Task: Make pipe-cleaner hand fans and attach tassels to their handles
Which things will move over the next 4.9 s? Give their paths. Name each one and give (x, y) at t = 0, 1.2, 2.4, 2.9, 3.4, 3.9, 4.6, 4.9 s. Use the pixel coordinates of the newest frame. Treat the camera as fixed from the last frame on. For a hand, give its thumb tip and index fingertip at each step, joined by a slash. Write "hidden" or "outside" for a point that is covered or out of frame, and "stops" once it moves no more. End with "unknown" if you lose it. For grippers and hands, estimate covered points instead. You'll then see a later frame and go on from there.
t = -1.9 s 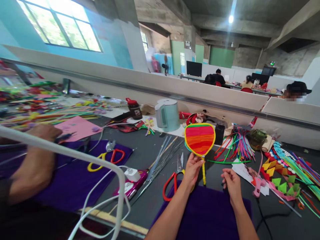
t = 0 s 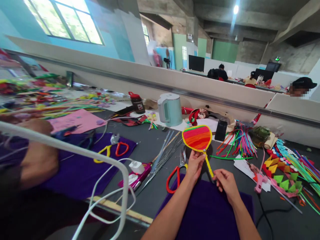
striped pipe-cleaner fan with yellow handle: (198, 139) (220, 130) (243, 134) (232, 133) (221, 162) (222, 165) (209, 145) (185, 140)
left hand: (206, 156)/(200, 147) (226, 161)/(225, 159) (211, 162)/(212, 160) (210, 160)/(213, 158) (211, 165)/(213, 159) (210, 165)/(214, 159) (202, 157)/(201, 151) (185, 157)/(183, 147)
right hand: (216, 172)/(213, 175) (222, 169)/(218, 165) (268, 126)/(269, 128) (268, 123)/(271, 123) (266, 146)/(265, 146) (260, 159)/(259, 159) (217, 202)/(215, 201) (217, 204)/(216, 203)

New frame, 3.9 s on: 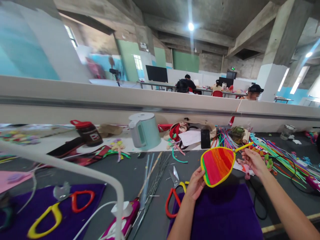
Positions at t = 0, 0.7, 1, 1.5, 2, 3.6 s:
striped pipe-cleaner fan with yellow handle: (218, 165) (204, 153) (174, 159) (117, 177) outside outside
left hand: (207, 171)/(208, 165) (198, 167)/(195, 162) (183, 172)/(176, 164) (145, 172)/(133, 173) (129, 149)/(119, 149) (205, 215)/(207, 213)
right hand: (243, 150)/(243, 151) (221, 200)/(219, 201) (221, 202)/(219, 203) stops

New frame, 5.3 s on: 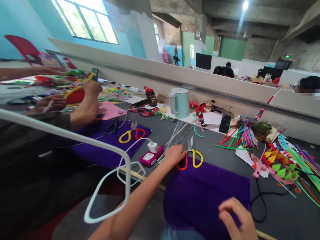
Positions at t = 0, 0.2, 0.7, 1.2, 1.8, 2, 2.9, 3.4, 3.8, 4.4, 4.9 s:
scissors with red and yellow handles: (190, 153) (190, 153) (192, 152) (225, 156) (215, 156) stops
left hand: (187, 151)/(183, 152) (183, 155)/(180, 157) (183, 154)/(183, 157) (210, 160)/(211, 162) (174, 157)/(174, 155) (176, 150)/(175, 149) (197, 148)/(196, 150) (192, 146)/(192, 145) (185, 140)/(178, 137) (183, 139)/(179, 138) (186, 140)/(183, 137)
right hand: (218, 204)/(214, 203) (195, 167)/(193, 162) (197, 159)/(201, 148) (222, 162)/(221, 154) (215, 161)/(217, 152) (214, 161)/(216, 154) (215, 153)/(212, 151) (222, 151)/(222, 155) (220, 151)/(219, 156) stops

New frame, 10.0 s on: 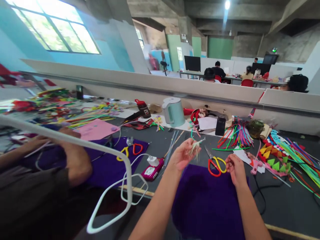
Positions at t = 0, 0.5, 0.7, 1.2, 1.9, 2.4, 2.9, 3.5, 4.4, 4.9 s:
small pale tassel: (195, 148) (190, 184) (193, 185) (219, 165) (222, 164) (217, 153) (214, 151) (221, 155) (224, 162) (227, 164)
left hand: (193, 147)/(189, 145) (187, 184)/(180, 184) (191, 186)/(185, 186) (218, 167)/(213, 168) (222, 150)/(223, 152) (211, 144)/(212, 146) (205, 144)/(207, 143) (221, 151)/(222, 151) (221, 152)/(221, 153) (222, 152)/(220, 147)
right hand: (229, 156)/(229, 158) (222, 142)/(222, 144) (220, 138)/(221, 142) (224, 158)/(221, 159) (221, 154)/(220, 158) (220, 154)/(220, 159) (230, 152)/(231, 152) (221, 154)/(220, 154) (223, 155)/(222, 157) (226, 153)/(226, 155)

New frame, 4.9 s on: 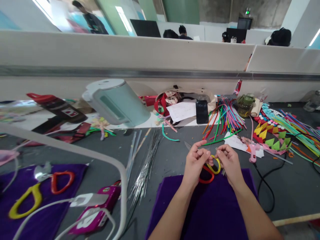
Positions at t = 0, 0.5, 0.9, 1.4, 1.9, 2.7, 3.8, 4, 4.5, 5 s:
striped pipe-cleaner fan with yellow handle: hidden hidden (97, 153) (97, 153) (97, 153) (97, 153) (97, 153) (97, 153) (97, 153) (67, 150)
small pale tassel: (222, 167) (220, 167) (220, 169) (214, 166) (210, 151) (210, 166) (218, 189) hidden hidden hidden
left hand: (212, 152)/(207, 143) (213, 153)/(212, 152) (208, 149)/(209, 153) (207, 149)/(207, 153) (196, 145)/(196, 147) (210, 150)/(213, 151) (206, 201)/(208, 194) (186, 193)/(189, 186) (156, 200)/(167, 190) (149, 200)/(159, 190)
right hand: (217, 151)/(217, 152) (212, 154)/(213, 157) (213, 154)/(214, 156) (210, 155)/(211, 158) (217, 152)/(217, 155) (213, 154)/(211, 155) (208, 160)/(210, 160) (170, 169)/(171, 170) (106, 167)/(108, 168) (77, 154)/(80, 153)

